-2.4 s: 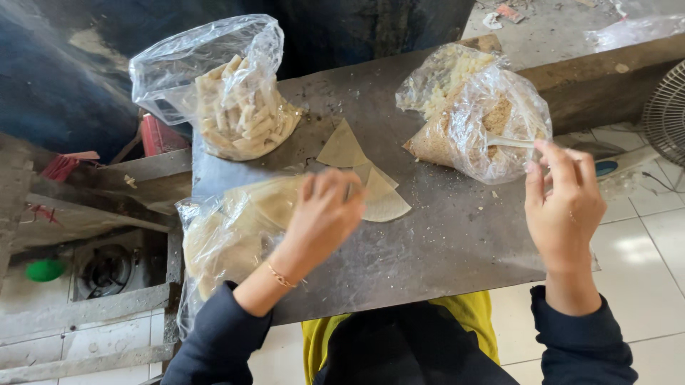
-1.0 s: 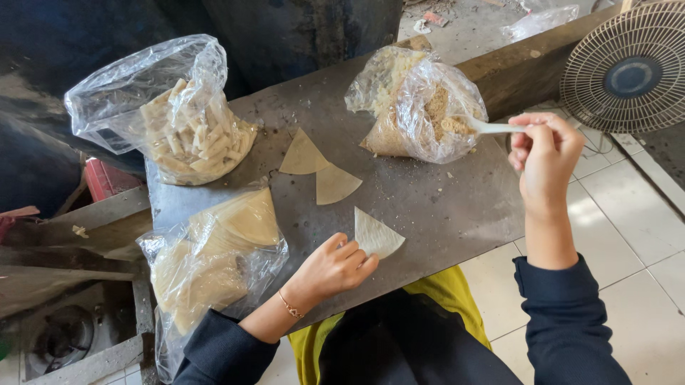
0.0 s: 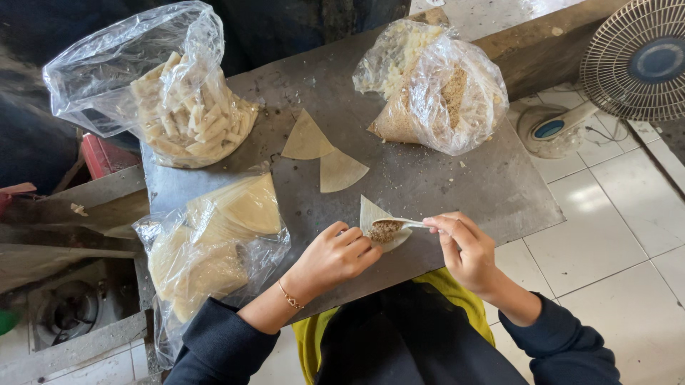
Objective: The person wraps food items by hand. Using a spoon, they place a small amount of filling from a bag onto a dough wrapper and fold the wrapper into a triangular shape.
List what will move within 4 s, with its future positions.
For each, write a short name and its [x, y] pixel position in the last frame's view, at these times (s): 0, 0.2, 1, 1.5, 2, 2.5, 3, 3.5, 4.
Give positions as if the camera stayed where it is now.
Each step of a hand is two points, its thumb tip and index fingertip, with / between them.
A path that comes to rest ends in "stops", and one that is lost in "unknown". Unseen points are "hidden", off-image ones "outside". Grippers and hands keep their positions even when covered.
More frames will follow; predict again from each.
white plastic spoon: [405, 224] [406, 223] [498, 104] [481, 107] stops
left hand: [364, 254]/[372, 251] [364, 254]/[373, 251] [368, 251]/[379, 241] [367, 253]/[380, 241] [367, 250]/[376, 241] [368, 251]/[374, 244] [369, 243]/[368, 236] [366, 225]/[364, 218] [366, 239]/[372, 228]
right hand: [443, 225]/[431, 219] [445, 226]/[433, 221] [538, 106]/[524, 103] [462, 197]/[452, 189] [415, 250]/[398, 232] [406, 247]/[387, 228] [388, 247]/[383, 231] [385, 219]/[388, 214] [388, 218]/[388, 212]

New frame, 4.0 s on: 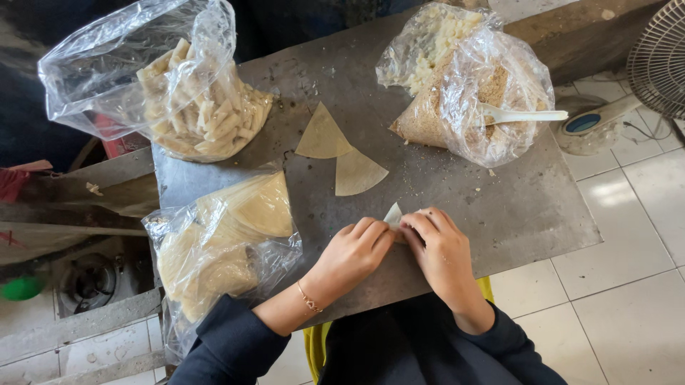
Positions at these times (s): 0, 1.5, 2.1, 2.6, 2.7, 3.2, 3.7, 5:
left hand: [381, 248]/[388, 237] [379, 245]/[384, 230] [385, 245]/[389, 238] [382, 250]/[388, 235] [380, 253]/[393, 227] [380, 244]/[387, 228] [391, 239]/[383, 233] [388, 236]/[388, 221]
right hand: [405, 226]/[406, 220] [402, 232]/[397, 222] [405, 238]/[401, 227] [410, 249]/[399, 235] [412, 244]/[402, 235] [409, 241]/[398, 224] [406, 238]/[400, 225] [408, 235]/[400, 217]

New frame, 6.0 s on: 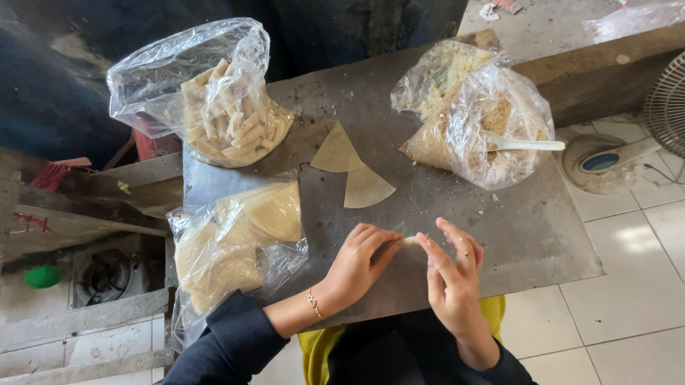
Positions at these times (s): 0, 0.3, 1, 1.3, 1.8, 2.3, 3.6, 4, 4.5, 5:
white plastic spoon: [522, 144] [522, 144] [522, 144] [510, 141] [498, 150] [539, 135] [430, 256] [451, 234] [500, 149] [514, 149]
triangular dough wrapper: [407, 242] [332, 185] hidden hidden hidden hidden hidden hidden hidden hidden
triangular dough wrapper: [365, 187] [365, 187] [365, 187] [367, 182] [409, 248] [406, 255] [407, 251] stops
left hand: [396, 250]/[398, 237] [316, 201]/[311, 192] [349, 194]/[344, 183] [358, 202]/[353, 200] [392, 271]/[392, 270] [383, 269]/[385, 269] [382, 270]/[386, 270] [385, 271]/[404, 266] stops
right hand: [431, 258]/[422, 239] [428, 255]/[423, 238] [521, 183]/[525, 165] [526, 148]/[527, 131] [518, 143]/[512, 144] [575, 136]/[561, 134] [461, 265]/[455, 260] [490, 241]/[482, 235] [520, 153]/[516, 151] [439, 282]/[434, 270]

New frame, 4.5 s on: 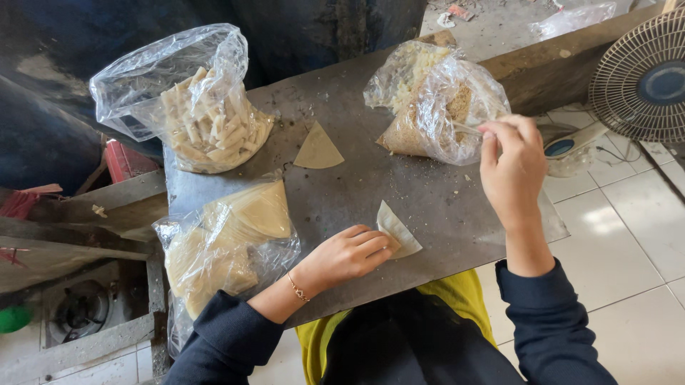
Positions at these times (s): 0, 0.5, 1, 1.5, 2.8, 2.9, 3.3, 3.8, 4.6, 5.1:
white plastic spoon: [469, 129] [483, 130] stops
right hand: [487, 132]/[483, 130] [426, 260]/[420, 249] [404, 261]/[399, 236] [396, 262]/[392, 242] [401, 245]/[405, 235] [400, 244]/[401, 235] [400, 260]/[395, 245] [396, 251]/[397, 243] [399, 248]/[392, 239] [395, 245]/[394, 240]

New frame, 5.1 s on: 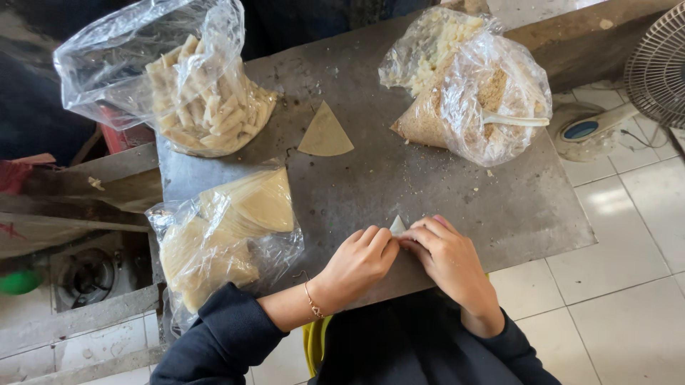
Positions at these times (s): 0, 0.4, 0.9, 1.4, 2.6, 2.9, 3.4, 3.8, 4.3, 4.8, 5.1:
triangular dough wrapper: [398, 231] [396, 228] [397, 225] [396, 225] [397, 221] [405, 222] [400, 207] hidden hidden hidden hidden
left hand: [384, 256]/[388, 247] [383, 250]/[391, 231] [382, 250]/[389, 231] [379, 248]/[388, 228] [381, 243]/[390, 217] [383, 245]/[393, 215] [380, 216]/[388, 200] [208, 96]/[196, 106] [321, 156]/[318, 139] [324, 149]/[323, 150] [324, 152]/[318, 146]
right hand: [404, 242]/[404, 236] [407, 242]/[402, 231] [409, 242]/[400, 227] [410, 238]/[402, 223] [409, 234]/[401, 221] [426, 223]/[423, 204] [452, 211]/[452, 199] [436, 216]/[434, 206] [432, 219]/[429, 208] [438, 220]/[437, 210] [512, 164]/[524, 143]

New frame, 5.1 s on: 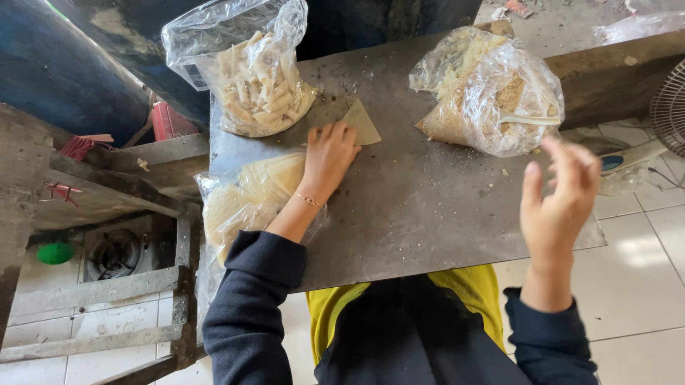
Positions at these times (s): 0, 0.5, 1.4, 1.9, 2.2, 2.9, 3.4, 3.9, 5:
white plastic spoon: [529, 120] [534, 104] [550, 107] [558, 119] [510, 186] [443, 222] [445, 219] [447, 218] [530, 118]
triangular dough wrapper: [361, 125] [354, 112] [427, 210] stops
left hand: [358, 145]/[353, 138] [344, 123]/[341, 122] [409, 234]/[411, 223] [393, 227]/[396, 221] [392, 230]/[400, 229] [392, 234]/[388, 232] [392, 233]/[393, 227] [399, 228]/[409, 221] [400, 234]/[411, 226]
right hand: [531, 164]/[543, 144] [560, 114]/[554, 108] [581, 110]/[568, 108] [596, 126]/[583, 122] [556, 197]/[545, 192] [474, 230]/[465, 223] stops

